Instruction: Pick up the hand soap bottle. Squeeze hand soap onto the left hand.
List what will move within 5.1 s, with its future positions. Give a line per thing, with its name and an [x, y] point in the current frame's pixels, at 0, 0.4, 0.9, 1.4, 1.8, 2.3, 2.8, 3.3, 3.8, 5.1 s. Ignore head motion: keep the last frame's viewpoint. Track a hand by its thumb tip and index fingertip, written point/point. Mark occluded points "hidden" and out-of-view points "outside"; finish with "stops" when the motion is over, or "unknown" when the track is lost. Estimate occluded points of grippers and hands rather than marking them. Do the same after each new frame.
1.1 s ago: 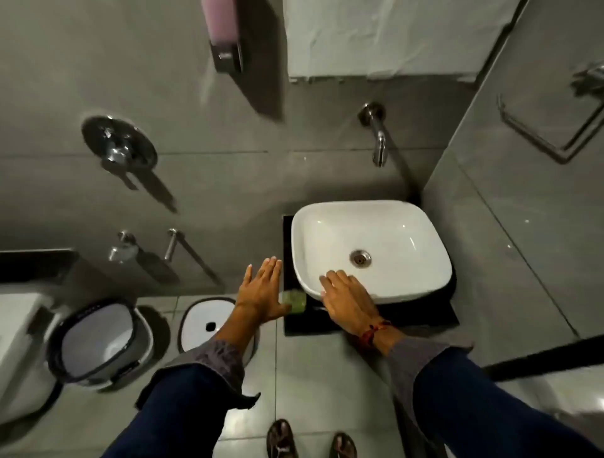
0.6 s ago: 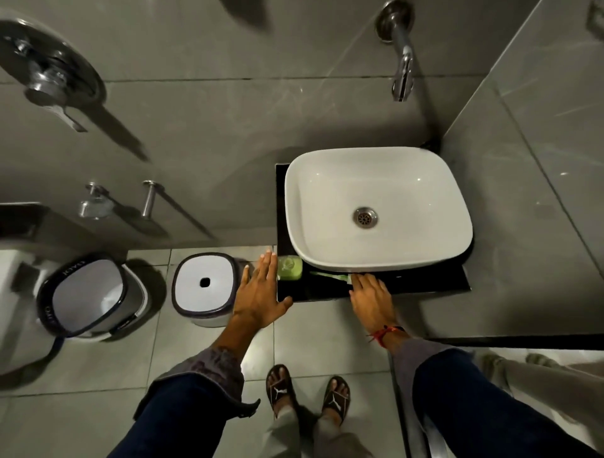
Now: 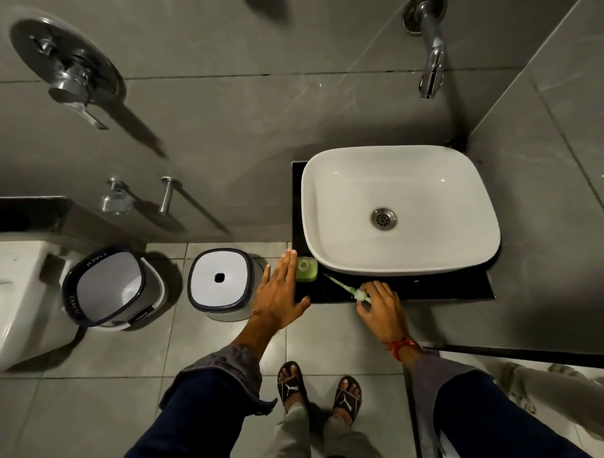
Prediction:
green and white soap pump with tube: [355, 293] [337, 274] [313, 260] [300, 263] [303, 258] [303, 261] stops
right hand: [363, 307]/[363, 297] [339, 281]/[342, 267] [306, 268]/[310, 254] [296, 261]/[308, 254] [294, 261]/[310, 257] [290, 259]/[309, 264] [291, 269]/[307, 265] [292, 263]/[308, 260] [293, 270]/[306, 261] [301, 277]/[315, 267]

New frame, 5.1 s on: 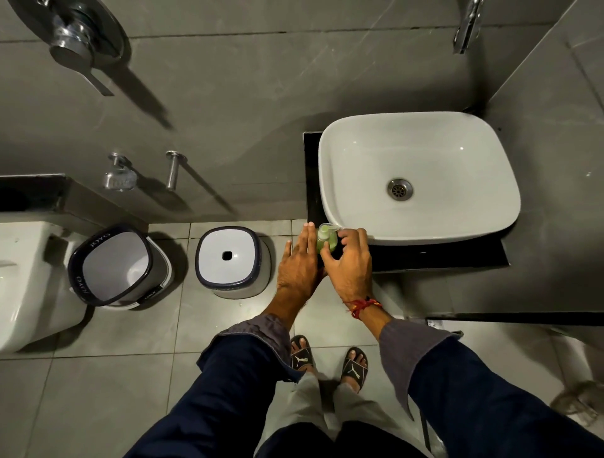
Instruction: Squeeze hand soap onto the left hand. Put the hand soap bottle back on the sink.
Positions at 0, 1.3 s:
left hand: [332, 264]/[312, 226] [320, 269]/[306, 232]
right hand: [324, 246]/[338, 236] [335, 278]/[334, 238]

